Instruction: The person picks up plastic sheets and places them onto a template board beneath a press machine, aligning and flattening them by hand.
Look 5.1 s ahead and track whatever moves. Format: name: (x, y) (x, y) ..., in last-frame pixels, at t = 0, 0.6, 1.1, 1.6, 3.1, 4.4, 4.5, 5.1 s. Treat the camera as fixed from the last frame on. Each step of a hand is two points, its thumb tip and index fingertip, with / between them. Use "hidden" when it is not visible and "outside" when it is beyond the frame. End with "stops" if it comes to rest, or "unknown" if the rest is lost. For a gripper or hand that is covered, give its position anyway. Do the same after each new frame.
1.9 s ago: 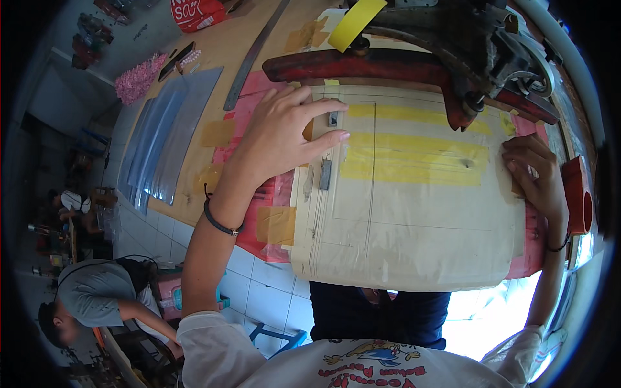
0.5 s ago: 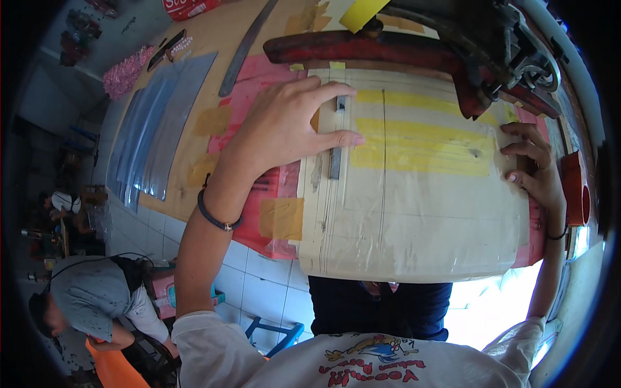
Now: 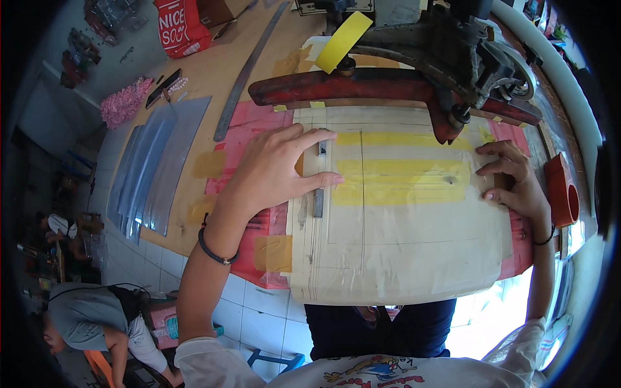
left hand: (338, 183)/(328, 136) (334, 182)/(331, 135) (334, 185)/(330, 139) (333, 184)/(330, 138) (331, 182)/(327, 137) (329, 182)/(327, 133) stops

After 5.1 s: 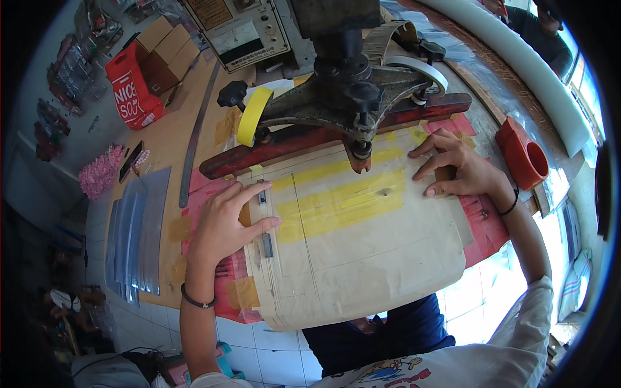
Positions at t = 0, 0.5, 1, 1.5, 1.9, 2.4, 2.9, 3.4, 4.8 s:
left hand: (276, 225)/(265, 185) (276, 225)/(266, 184) (276, 224)/(266, 183) (274, 224)/(264, 185) (282, 223)/(268, 184) (281, 223)/(270, 188) (281, 222)/(269, 185) (280, 220)/(268, 182) (298, 325)/(289, 322)
right hand: (428, 199)/(419, 179) (429, 200)/(418, 183) (428, 200)/(419, 183) (428, 202)/(418, 182) (432, 202)/(421, 179) (432, 202)/(424, 179) (432, 201)/(421, 178) (430, 198)/(421, 179) (403, 314)/(412, 294)

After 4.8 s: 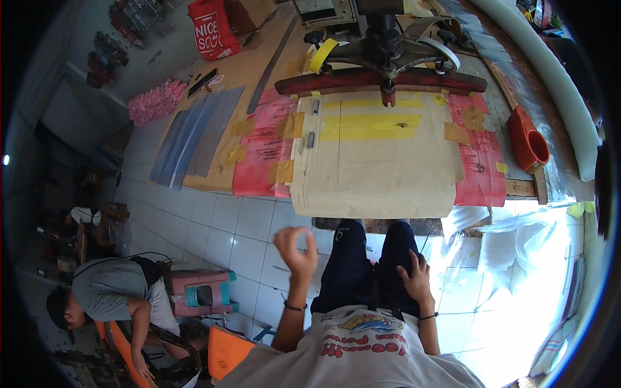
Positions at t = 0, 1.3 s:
left hand: (310, 233)/(305, 227) (363, 225)/(358, 216)
right hand: (401, 270)/(414, 253) (381, 215)/(389, 204)

